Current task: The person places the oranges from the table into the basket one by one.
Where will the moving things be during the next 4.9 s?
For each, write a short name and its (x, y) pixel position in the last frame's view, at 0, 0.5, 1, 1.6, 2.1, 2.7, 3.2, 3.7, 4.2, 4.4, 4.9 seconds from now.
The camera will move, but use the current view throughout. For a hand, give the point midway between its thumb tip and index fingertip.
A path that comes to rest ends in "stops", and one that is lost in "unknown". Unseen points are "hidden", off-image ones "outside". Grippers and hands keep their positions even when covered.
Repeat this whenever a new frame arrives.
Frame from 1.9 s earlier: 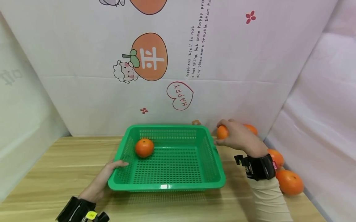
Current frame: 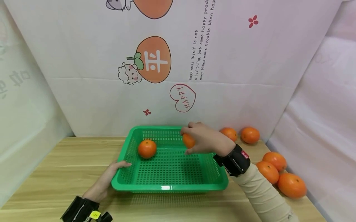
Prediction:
orange: (190, 140) (181, 148) (173, 155) (167, 161) (159, 164) (152, 167) (148, 169) (147, 171) stops
right hand: (187, 145) (178, 156) (171, 162) (165, 167) (158, 171) (151, 176) (147, 177) (146, 179) stops

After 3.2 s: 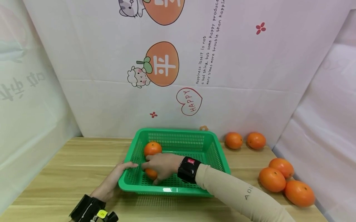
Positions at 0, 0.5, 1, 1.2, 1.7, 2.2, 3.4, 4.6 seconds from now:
right hand: (152, 179) (151, 180) (150, 180) (149, 180) (149, 180) (149, 177) (147, 166) (171, 149)

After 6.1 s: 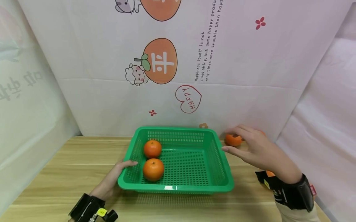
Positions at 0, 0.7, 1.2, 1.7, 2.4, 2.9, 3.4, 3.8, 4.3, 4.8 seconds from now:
right hand: (227, 143) (247, 144) (255, 150) (259, 160) (264, 164) (266, 165) (267, 165) (267, 167) (267, 170) (268, 176)

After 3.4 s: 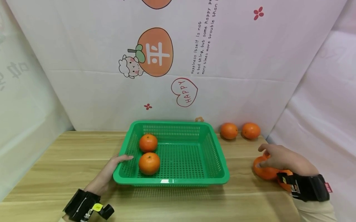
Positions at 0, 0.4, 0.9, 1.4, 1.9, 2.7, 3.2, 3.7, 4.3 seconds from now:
orange: (266, 168) (265, 168) (265, 170) (265, 171) (259, 172) (257, 171) (258, 172) (258, 169) (263, 163)
right hand: (262, 158) (262, 160) (262, 163) (263, 168) (253, 173) (251, 176) (252, 176) (253, 173) (256, 165)

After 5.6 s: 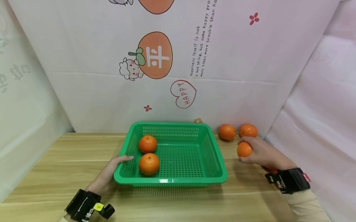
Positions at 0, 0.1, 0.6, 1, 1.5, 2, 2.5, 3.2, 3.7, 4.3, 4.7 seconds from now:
orange: (247, 150) (245, 150) (242, 147) (239, 144) (230, 140) (222, 137) (215, 134) (202, 132) (192, 131) (180, 131) (175, 135)
right hand: (244, 155) (241, 154) (236, 151) (233, 148) (225, 144) (217, 141) (210, 138) (197, 135) (188, 136) (177, 137) (172, 140)

